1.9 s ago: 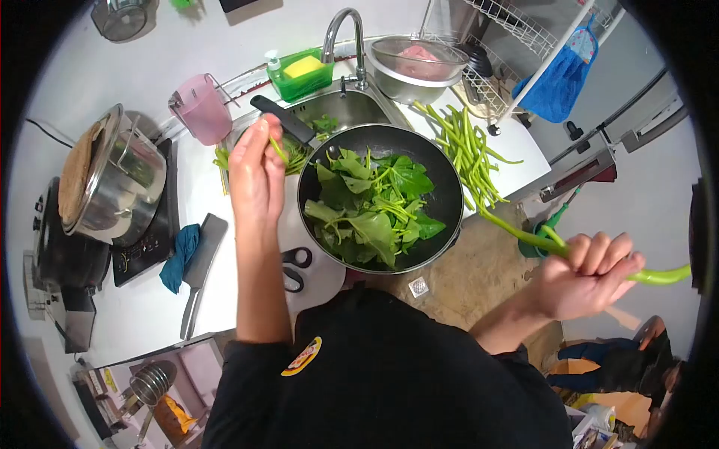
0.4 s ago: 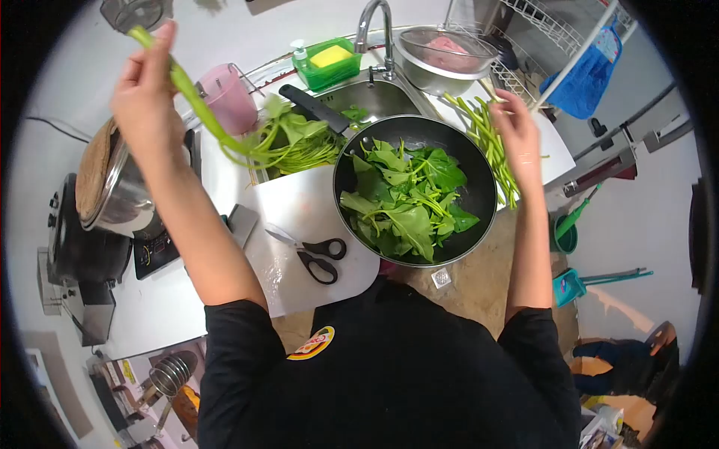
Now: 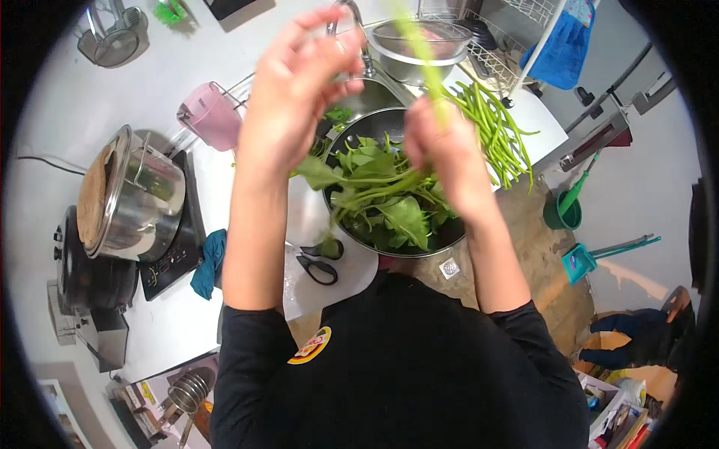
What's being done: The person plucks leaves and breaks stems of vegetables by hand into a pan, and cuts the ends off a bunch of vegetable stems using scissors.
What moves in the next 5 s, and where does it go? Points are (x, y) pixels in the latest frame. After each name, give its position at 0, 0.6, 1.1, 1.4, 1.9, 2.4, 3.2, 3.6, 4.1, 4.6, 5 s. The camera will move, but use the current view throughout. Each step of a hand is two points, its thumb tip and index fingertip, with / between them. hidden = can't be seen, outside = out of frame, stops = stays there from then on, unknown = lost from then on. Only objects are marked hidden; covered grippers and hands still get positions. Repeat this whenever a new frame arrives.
long water spinach stalk: (440, 121) (549, 179) (540, 186) (542, 192) (512, 170) (511, 168) (566, 180) (564, 179) (565, 173) (571, 183) (580, 197)
left hand: (356, 41)/(361, 33) (431, 174)/(440, 163) (455, 182)/(455, 182) (364, 118)/(373, 115) (479, 193)/(482, 189) (468, 160)/(472, 160) (444, 187)/(444, 180) (427, 146)/(430, 146) (457, 178)/(469, 166) (471, 202)/(482, 195) (413, 140)/(421, 135)
right hand: (438, 104)/(412, 125) (577, 135)/(562, 144) (575, 135)/(554, 147) (578, 148)/(555, 157) (533, 125)/(506, 143) (545, 135)/(511, 148) (613, 159)/(585, 161) (608, 170)/(574, 167) (607, 155)/(574, 159) (613, 165)/(581, 170) (630, 194)/(603, 188)

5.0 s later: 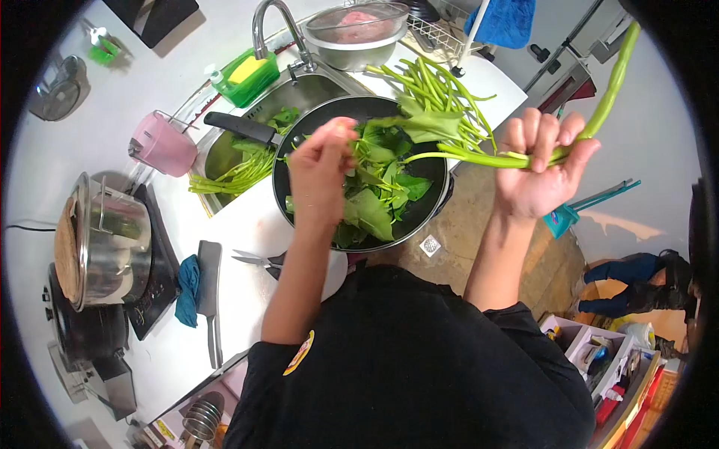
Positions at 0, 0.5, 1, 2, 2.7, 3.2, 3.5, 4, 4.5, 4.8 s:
long water spinach stalk: (544, 158) (524, 162) (509, 141) (527, 131) (525, 133) (516, 128) (503, 127) (494, 124) (489, 127) (493, 138)
left hand: (348, 131)/(358, 123) (431, 168)/(441, 155) (406, 138)/(410, 135) (423, 146)/(438, 130) (279, 107)/(288, 101) (442, 177)/(440, 173) (437, 171)/(433, 167) (341, 122)/(357, 122) (423, 169)/(425, 164) (430, 178)/(429, 176)
right hand: (602, 146)/(570, 144) (579, 124)/(543, 150) (554, 108)/(539, 104) (553, 112)/(545, 114) (575, 113)/(549, 133) (567, 120)/(514, 150) (554, 121)/(492, 140) (537, 118)/(503, 112) (535, 133)/(500, 116) (542, 148)/(502, 124)

